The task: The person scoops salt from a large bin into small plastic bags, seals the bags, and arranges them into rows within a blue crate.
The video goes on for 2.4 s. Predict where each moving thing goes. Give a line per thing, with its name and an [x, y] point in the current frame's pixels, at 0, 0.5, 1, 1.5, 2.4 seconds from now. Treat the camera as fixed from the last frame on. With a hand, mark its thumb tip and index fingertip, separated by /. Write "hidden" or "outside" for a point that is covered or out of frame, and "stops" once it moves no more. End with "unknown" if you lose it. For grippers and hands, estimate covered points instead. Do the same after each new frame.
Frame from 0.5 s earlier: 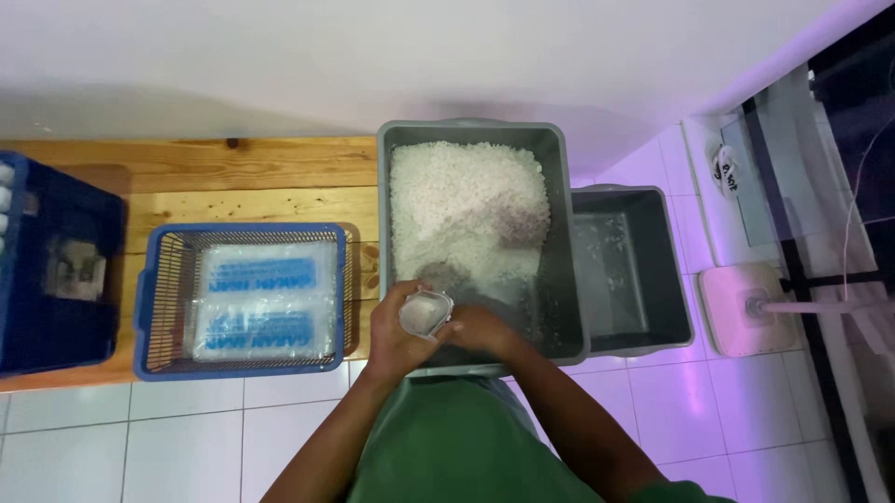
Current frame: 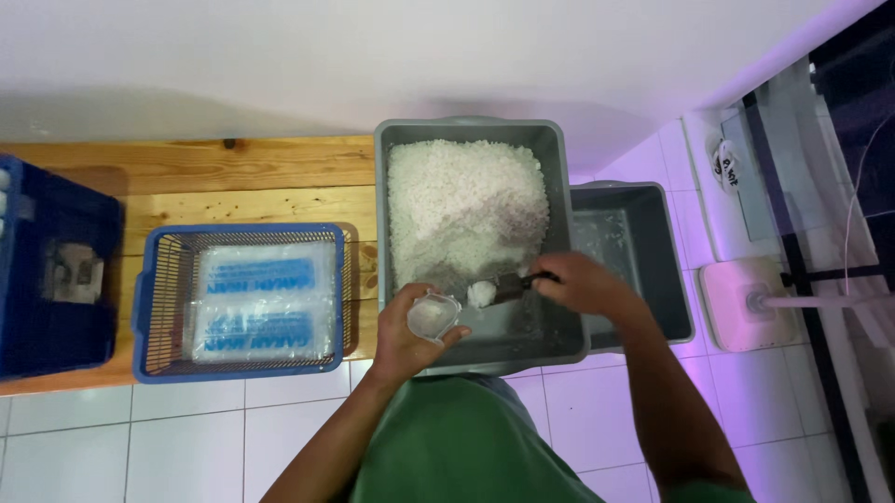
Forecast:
small dark metal scoop: [498, 289] [466, 304] [496, 278] [436, 289] [458, 308]
left hand: [468, 328]/[436, 288] [475, 324]/[444, 283] [454, 319]/[430, 288] [447, 323]/[422, 290] [466, 324]/[443, 287]
right hand: [532, 282]/[527, 278] [494, 315]/[519, 312] [517, 272]/[530, 279] [455, 288]/[466, 295] [481, 318]/[504, 313]

